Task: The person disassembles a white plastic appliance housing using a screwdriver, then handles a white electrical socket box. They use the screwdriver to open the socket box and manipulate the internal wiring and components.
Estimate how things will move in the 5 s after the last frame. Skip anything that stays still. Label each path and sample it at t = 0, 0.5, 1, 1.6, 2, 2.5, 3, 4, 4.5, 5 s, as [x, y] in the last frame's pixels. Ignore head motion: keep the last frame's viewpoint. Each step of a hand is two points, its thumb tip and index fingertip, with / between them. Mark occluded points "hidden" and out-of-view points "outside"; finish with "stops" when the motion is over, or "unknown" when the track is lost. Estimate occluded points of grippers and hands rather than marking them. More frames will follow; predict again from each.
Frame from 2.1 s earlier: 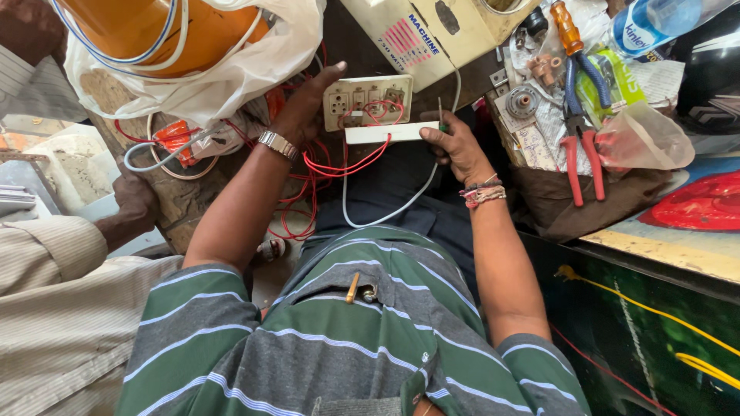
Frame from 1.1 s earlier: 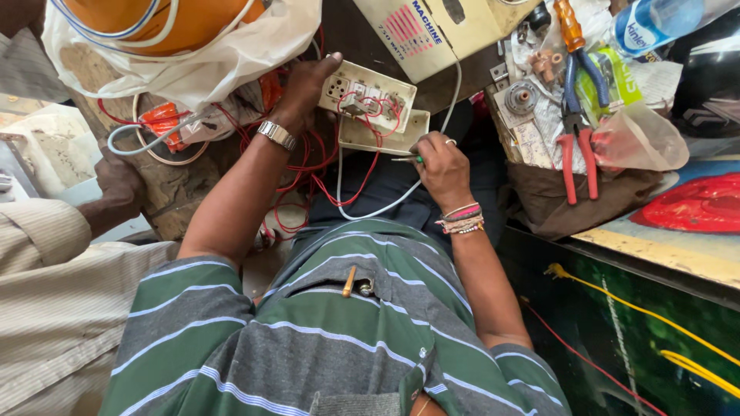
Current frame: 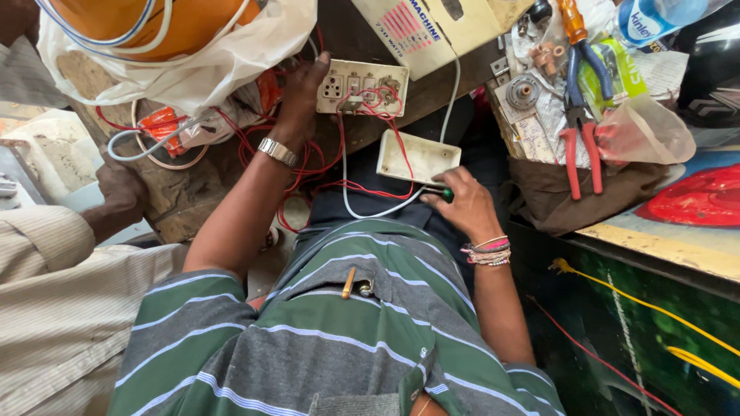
white socket box faceplate: [362, 89] [363, 93] [357, 91] [354, 93] [353, 92] [358, 93] [366, 97] [367, 94] [367, 95] [389, 88]
white socket box back cover: [419, 159] [376, 158] stops
green-handled screwdriver: [439, 192] [385, 112] [372, 83] [357, 96] [352, 102] [369, 99] [412, 89] [420, 101] [420, 101] [440, 107]
small white switch module: hidden hidden hidden hidden hidden [350, 90] [379, 80] [390, 80] [390, 82] [413, 85]
left hand: [323, 56]/[332, 69] [331, 73]/[347, 75] [334, 75]/[347, 75] [340, 99]/[342, 79] [325, 84]/[340, 83] [322, 81]/[331, 70] [333, 86]/[329, 55] [338, 99]/[327, 54] [337, 99]/[328, 57] [309, 74]/[305, 56]
right hand: [427, 194]/[439, 181] [374, 115]/[374, 91] [358, 87]/[365, 79] [359, 99]/[351, 81] [347, 109]/[356, 89] [354, 100]/[362, 80] [391, 79]/[387, 71] [410, 83]/[396, 64] [407, 82]/[395, 67] [430, 86]/[416, 68]

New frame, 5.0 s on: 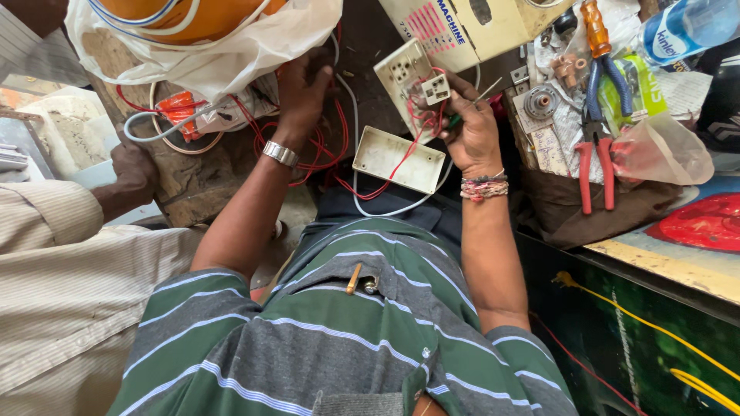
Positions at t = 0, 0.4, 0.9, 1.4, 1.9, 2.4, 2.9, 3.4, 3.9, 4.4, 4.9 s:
left hand: [331, 70]/[328, 51] [359, 103]/[353, 94] [371, 86]/[367, 84] [399, 74]/[401, 67] [403, 80]/[400, 74] [395, 82]/[405, 70] [399, 84]/[404, 67] [399, 82]/[401, 73] [399, 84]/[402, 72] [403, 82]/[398, 74] [343, 64]/[334, 60]

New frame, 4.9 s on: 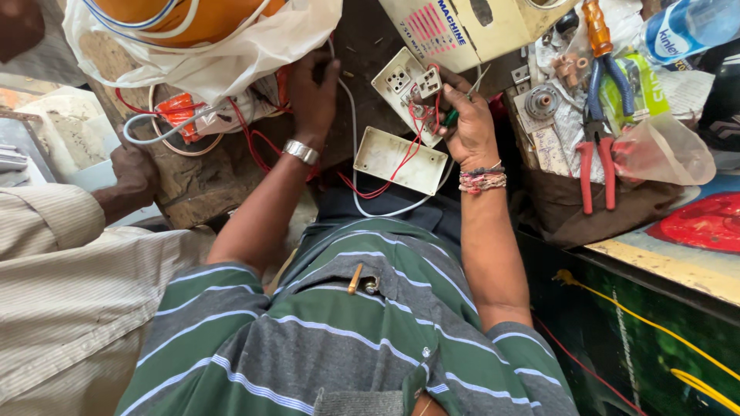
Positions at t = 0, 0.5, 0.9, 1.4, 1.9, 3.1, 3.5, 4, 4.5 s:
left hand: [341, 64]/[332, 61] [360, 103]/[358, 89] [347, 77]/[347, 76] [399, 82]/[404, 78] [413, 93]/[413, 84] [403, 85]/[401, 82] [407, 88]/[409, 75] [412, 96]/[410, 86] [408, 92]/[408, 73]

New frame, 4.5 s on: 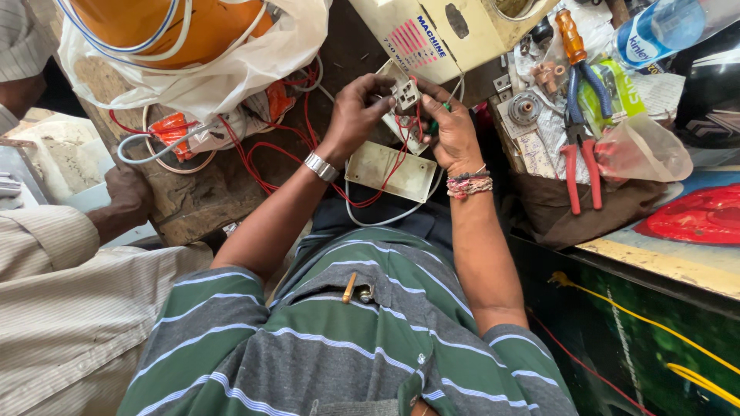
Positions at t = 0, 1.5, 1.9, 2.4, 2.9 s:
white socket box faceplate: [406, 117] [403, 135] [406, 132] [408, 129] [410, 121]
left hand: [394, 101]/[393, 83] [381, 103]/[380, 99] [393, 107]/[383, 103] [388, 111]/[386, 93] [400, 110]/[395, 89]
right hand: [423, 98]/[415, 82] [409, 110]/[405, 103] [419, 106]/[416, 100] [412, 110]/[411, 102] [429, 110]/[424, 103]

